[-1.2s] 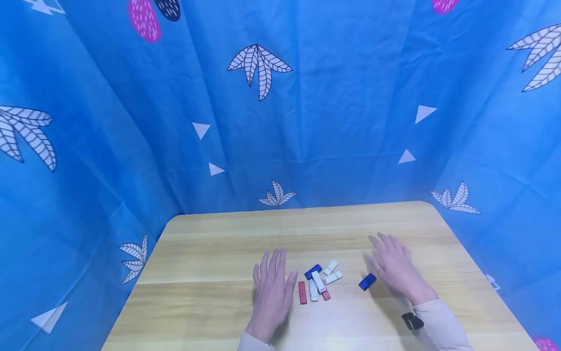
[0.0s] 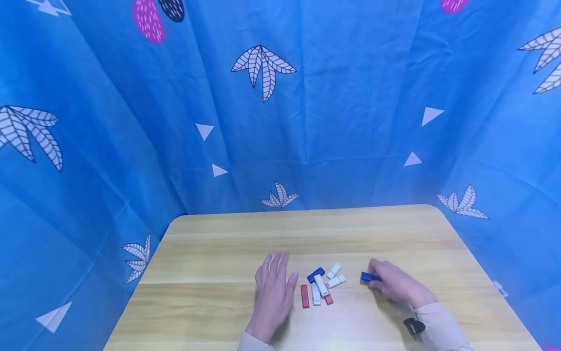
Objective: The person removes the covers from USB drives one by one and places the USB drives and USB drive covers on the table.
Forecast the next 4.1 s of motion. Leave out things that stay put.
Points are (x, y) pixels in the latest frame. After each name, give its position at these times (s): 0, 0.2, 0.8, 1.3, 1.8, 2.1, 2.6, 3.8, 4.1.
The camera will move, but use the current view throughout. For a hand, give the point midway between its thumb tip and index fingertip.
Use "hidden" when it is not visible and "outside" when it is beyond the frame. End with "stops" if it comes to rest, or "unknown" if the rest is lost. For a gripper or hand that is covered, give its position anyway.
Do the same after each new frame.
blue USB drive: (373, 278) (371, 268) (368, 257) (365, 250) (351, 249) (342, 254) (337, 261) (337, 262) hidden
blue USB cap: (365, 276) (363, 267) (359, 257) (354, 249) (340, 248) (331, 253) (325, 259) (325, 266) hidden
left hand: (287, 264) (287, 263) (292, 262) (303, 256) (318, 253) (327, 254) (328, 264) (328, 272) unknown
right hand: (367, 282) (366, 272) (362, 261) (358, 255) (344, 252) (335, 259) (328, 266) (332, 268) unknown

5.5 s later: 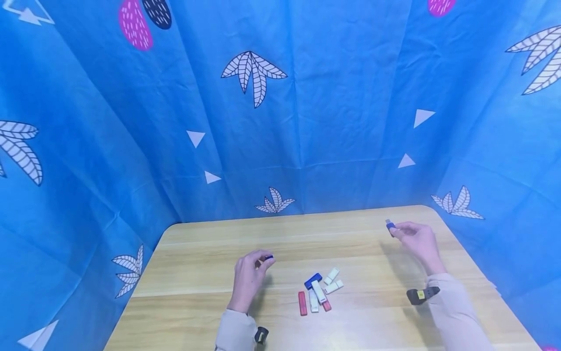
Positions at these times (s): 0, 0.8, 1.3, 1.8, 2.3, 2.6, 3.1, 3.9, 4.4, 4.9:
blue USB drive: (391, 227) (391, 245) stops
left hand: (270, 258) (271, 263) (270, 261) (270, 254) (271, 251) (271, 253) (270, 254) (268, 251) (255, 255) (255, 271)
right hand: (390, 228) (390, 248) (390, 249) (398, 232) (389, 226) (389, 227) (391, 227) (389, 229) (355, 231) (319, 247)

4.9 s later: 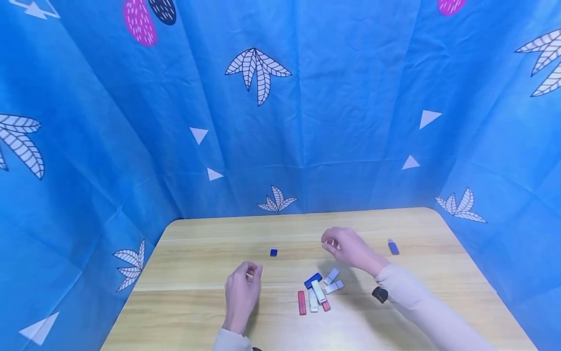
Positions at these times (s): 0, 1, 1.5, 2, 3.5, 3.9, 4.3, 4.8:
blue USB drive: (316, 278) (315, 280) (313, 279) (312, 278) (315, 253) (315, 257) (316, 258) (337, 241)
blue USB cap: (308, 284) (307, 283) (304, 277) (304, 276) (306, 252) (303, 257) (305, 260) (281, 253)
left hand: (256, 269) (260, 276) (262, 277) (263, 277) (303, 251) (309, 259) (311, 261) (288, 255)
right hand: (320, 247) (313, 277) (314, 283) (314, 281) (318, 257) (316, 262) (313, 263) (335, 246)

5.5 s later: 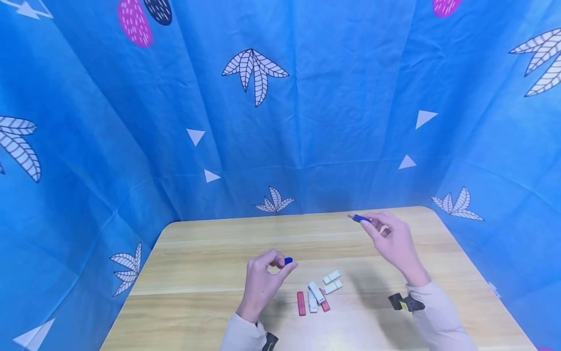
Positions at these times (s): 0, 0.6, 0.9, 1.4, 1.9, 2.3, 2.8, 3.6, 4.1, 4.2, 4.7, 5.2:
blue USB drive: (360, 218) (378, 217) (383, 223) (386, 235) (382, 244) stops
blue USB cap: (288, 260) (289, 261) (286, 258) (283, 254) (284, 253) (284, 254) (279, 251) (265, 252) (269, 255) (269, 254) (280, 250) (278, 253)
left hand: (288, 268) (288, 267) (286, 259) (283, 255) (283, 254) (285, 255) (279, 252) (265, 252) (269, 256) (269, 256) (280, 253) (278, 254)
right hand: (360, 222) (379, 222) (383, 229) (386, 245) (381, 254) (385, 254) (377, 250) (381, 245) (377, 250) (377, 250) (374, 243) (365, 246)

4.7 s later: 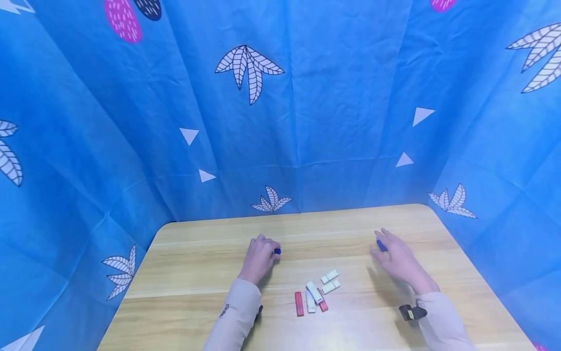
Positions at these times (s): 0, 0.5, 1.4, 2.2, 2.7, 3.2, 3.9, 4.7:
white USB drive: (331, 275) (331, 275) (331, 275) (331, 274) (332, 270) (333, 252) (331, 244) (323, 260)
white USB cap: (324, 280) (324, 280) (324, 280) (324, 279) (323, 272) (325, 251) (320, 242) (313, 259)
left hand: (277, 254) (276, 254) (273, 254) (250, 270) (254, 277) (260, 272) (288, 257) (314, 263)
right hand: (371, 241) (363, 245) (347, 249) (328, 271) (330, 272) (333, 257) (331, 249) (316, 264)

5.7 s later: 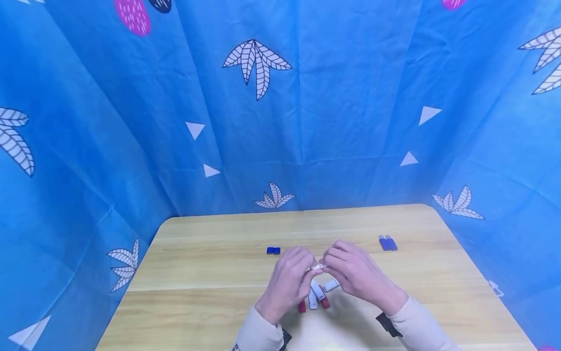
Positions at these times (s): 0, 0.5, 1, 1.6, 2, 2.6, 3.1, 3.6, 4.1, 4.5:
white USB drive: (322, 265) (323, 264) (382, 228) (386, 212) (385, 221) (377, 239) (377, 243) (377, 244) (380, 244) hidden
white USB cap: (316, 266) (316, 266) (261, 252) (269, 250) (268, 251) (272, 252) (275, 252) (278, 251) (277, 248) (281, 241)
left hand: (314, 271) (316, 269) (265, 256) (269, 250) (267, 245) (272, 252) (273, 252) (277, 253) (274, 249) (279, 241)
right hand: (318, 269) (320, 267) (379, 233) (385, 218) (385, 228) (378, 248) (382, 254) (375, 246) (374, 241) (371, 230)

